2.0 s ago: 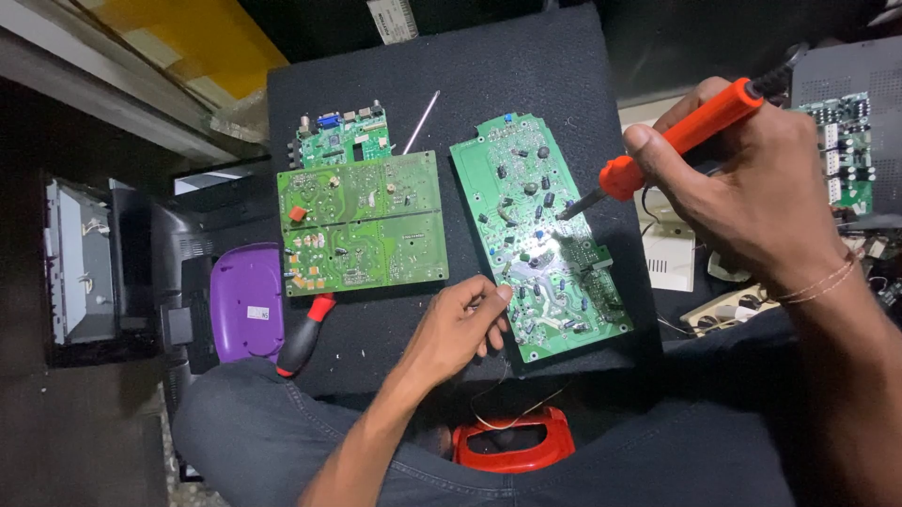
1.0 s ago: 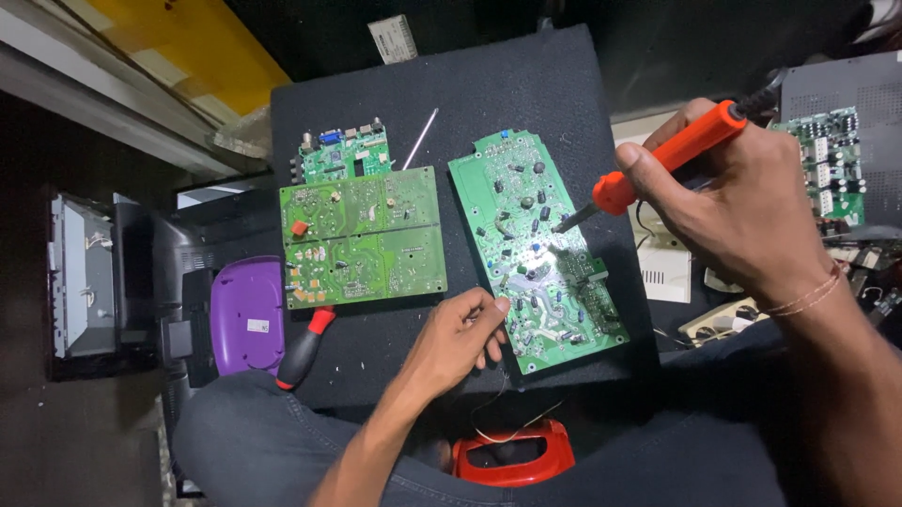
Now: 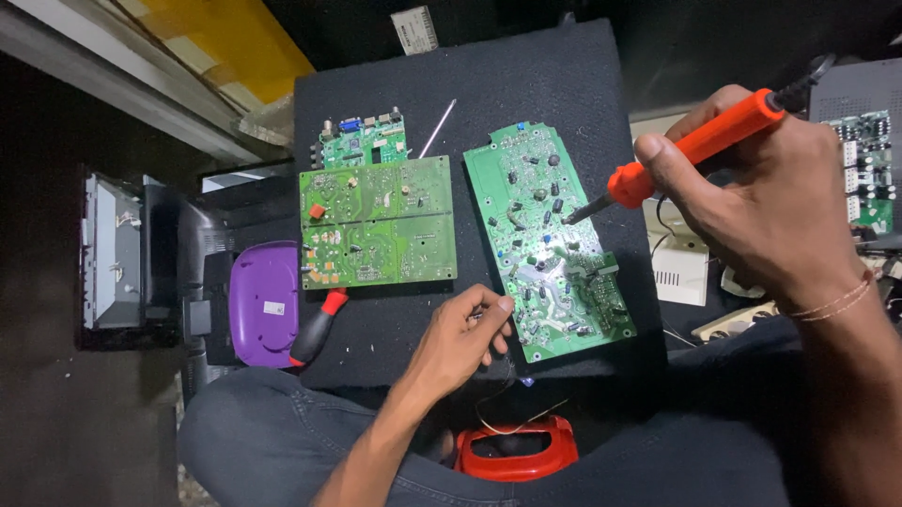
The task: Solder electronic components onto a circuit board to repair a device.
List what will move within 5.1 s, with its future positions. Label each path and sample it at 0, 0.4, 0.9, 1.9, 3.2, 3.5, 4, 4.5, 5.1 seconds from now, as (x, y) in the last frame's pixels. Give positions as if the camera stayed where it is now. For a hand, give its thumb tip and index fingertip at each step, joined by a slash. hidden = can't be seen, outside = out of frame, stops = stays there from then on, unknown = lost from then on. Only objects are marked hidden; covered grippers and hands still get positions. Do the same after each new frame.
orange soldering iron: (682, 152) (698, 155) (776, 131) (684, 159) (688, 239) (682, 226) (681, 248) (688, 246) (660, 269)
left hand: (509, 304)/(508, 324) (510, 305)/(507, 321) (506, 305)/(504, 323) (501, 300)/(492, 331) (500, 300)/(502, 316) (496, 305)/(499, 312) (498, 304)/(499, 314) (498, 299)/(497, 309) (466, 307)/(488, 288)
right hand: (642, 142)/(674, 154) (655, 143)/(692, 146) (723, 93)/(770, 104) (626, 139)/(676, 154) (664, 217)/(684, 227) (663, 208)/(679, 211) (663, 229)/(679, 236) (663, 223)/(680, 237) (633, 254)/(649, 265)

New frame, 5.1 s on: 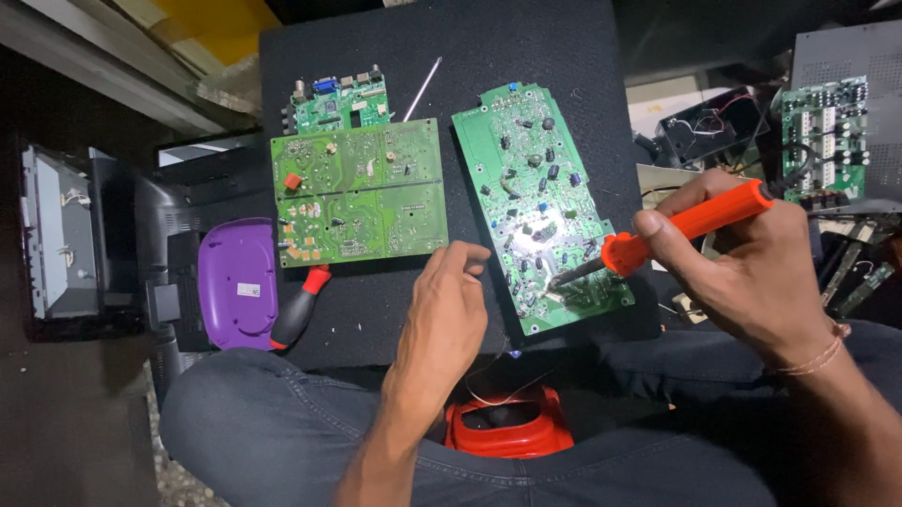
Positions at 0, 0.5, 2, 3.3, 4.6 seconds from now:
orange soldering iron: (671, 232) (681, 229) (677, 234) (678, 237) (711, 224)
left hand: (462, 280)/(485, 259) (457, 289)/(493, 255) (503, 269)/(511, 269) (511, 271)/(521, 259) (517, 272)/(524, 266)
right hand: (643, 217)/(658, 228) (653, 215)/(669, 222) (647, 221)/(663, 228) (647, 224)/(667, 236) (680, 205)/(695, 216)

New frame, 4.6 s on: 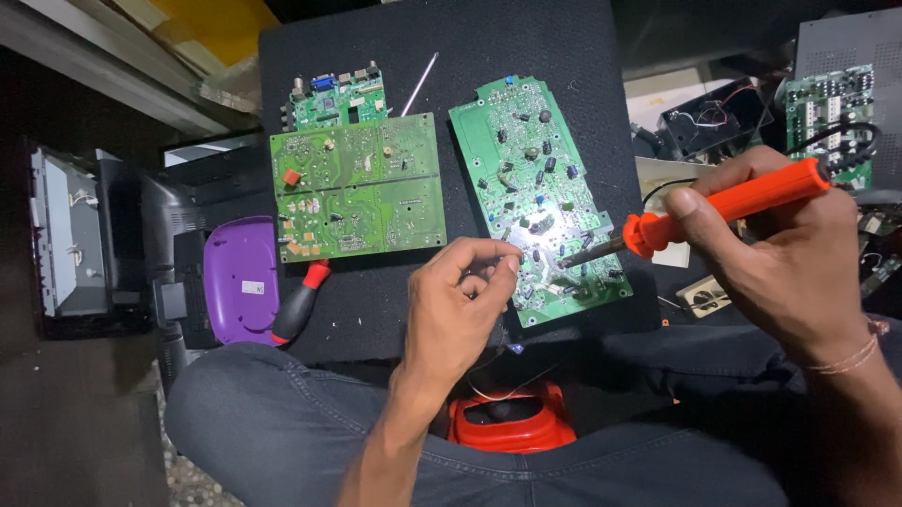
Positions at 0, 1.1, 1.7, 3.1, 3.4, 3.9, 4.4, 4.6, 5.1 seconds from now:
orange soldering iron: (705, 213) (690, 223) (674, 231) (663, 235) (658, 237) stops
left hand: (511, 264)/(518, 258) (498, 268)/(508, 260) (502, 252)/(509, 227) (512, 262)/(520, 254) (516, 266)/(522, 252) (514, 269)/(524, 255) (518, 270)/(525, 258) (511, 262)/(520, 250) (494, 254)/(496, 249)
right hand: (673, 194)/(689, 205) (660, 206)/(680, 216) (644, 218)/(665, 228) (633, 224)/(660, 233) (627, 228)/(650, 235) stops

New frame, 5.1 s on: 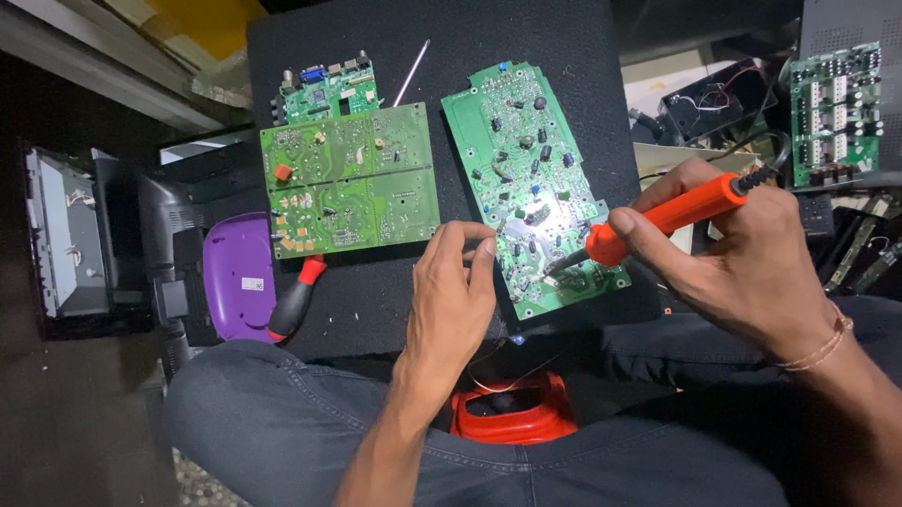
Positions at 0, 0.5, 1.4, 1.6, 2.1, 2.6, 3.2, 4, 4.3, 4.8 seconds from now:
orange soldering iron: (651, 224) (649, 228) (645, 228) (640, 228) (634, 224) (632, 214) (630, 219) (637, 236) (640, 215) (641, 219)
left hand: (488, 246)/(491, 241) (489, 242)/(492, 239) (497, 238)/(500, 232) (495, 237)/(500, 231) (496, 238)/(501, 230) (500, 245)/(507, 235) (514, 260)/(521, 248) (500, 250)/(507, 239) stops
right hand: (620, 223)/(646, 216) (613, 231)/(645, 222) (608, 227)/(638, 225) (603, 230)/(634, 223) (592, 228)/(615, 219) (591, 221)/(607, 219) (591, 235)/(611, 226) (609, 271)/(612, 242) (620, 249)/(621, 218) (619, 252)/(619, 227)

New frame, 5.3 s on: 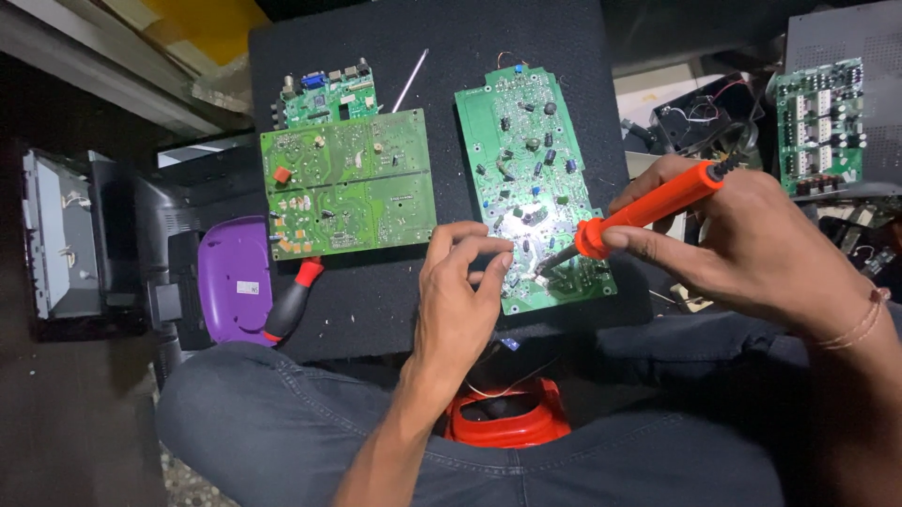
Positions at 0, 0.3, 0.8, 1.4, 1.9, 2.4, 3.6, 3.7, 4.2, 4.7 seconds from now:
orange soldering iron: (637, 215) (638, 218) (637, 216) (630, 216) (629, 216) (634, 225) (638, 193) (638, 194) (643, 201) (647, 207)
left hand: (504, 258)/(511, 249) (504, 255)/(510, 247) (505, 255)/(511, 248) (505, 252)/(511, 245) (506, 253)/(512, 246) (513, 257)/(517, 250) (513, 265)/(519, 260) stops
right hand: (610, 243)/(611, 237) (612, 247)/(616, 234) (605, 242)/(613, 241) (600, 245)/(617, 230) (603, 248)/(612, 232) (618, 256)/(604, 230) (615, 216)/(630, 200) (611, 217)/(618, 210) (626, 228)/(628, 209) (633, 237)/(624, 218)

